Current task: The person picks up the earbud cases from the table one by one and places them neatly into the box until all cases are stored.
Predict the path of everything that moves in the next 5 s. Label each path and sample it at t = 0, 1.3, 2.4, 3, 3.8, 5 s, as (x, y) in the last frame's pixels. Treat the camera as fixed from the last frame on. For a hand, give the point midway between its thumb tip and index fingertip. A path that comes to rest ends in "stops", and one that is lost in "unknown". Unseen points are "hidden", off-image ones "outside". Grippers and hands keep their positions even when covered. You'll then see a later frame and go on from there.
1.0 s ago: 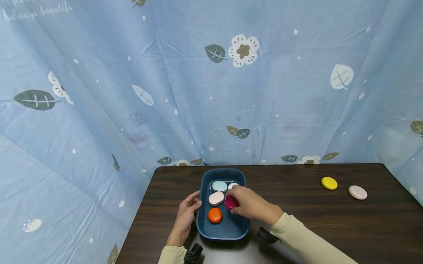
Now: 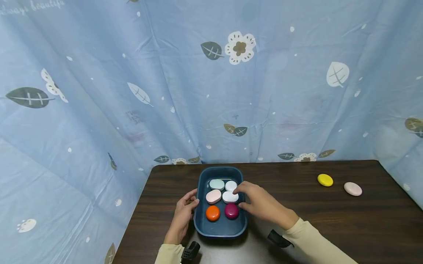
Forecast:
pale pink round earbud case: (353, 188) (353, 188) (350, 189) (346, 190) (283, 188) (221, 216)
right hand: (236, 203) (342, 188) (354, 191) (347, 190) (281, 190) (216, 221)

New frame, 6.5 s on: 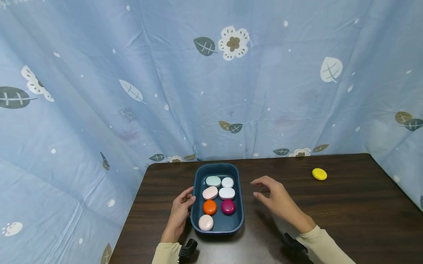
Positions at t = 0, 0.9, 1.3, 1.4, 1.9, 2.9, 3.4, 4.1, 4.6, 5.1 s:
yellow round earbud case: (319, 174) (319, 174) (319, 174) (319, 174) (318, 174) (301, 175) (273, 180) (244, 196) (230, 209) (224, 217)
right hand: (253, 191) (310, 174) (316, 175) (317, 175) (317, 175) (299, 176) (271, 182) (240, 200) (226, 215) (219, 223)

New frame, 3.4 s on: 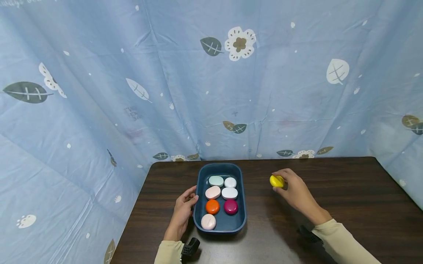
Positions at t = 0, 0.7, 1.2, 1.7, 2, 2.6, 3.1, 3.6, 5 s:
yellow round earbud case: (277, 181) (247, 196) (233, 209) (227, 216) (226, 217) (223, 222) stops
right hand: (274, 183) (243, 200) (228, 214) (222, 222) (221, 223) (220, 221) (240, 208) (258, 201) (295, 199)

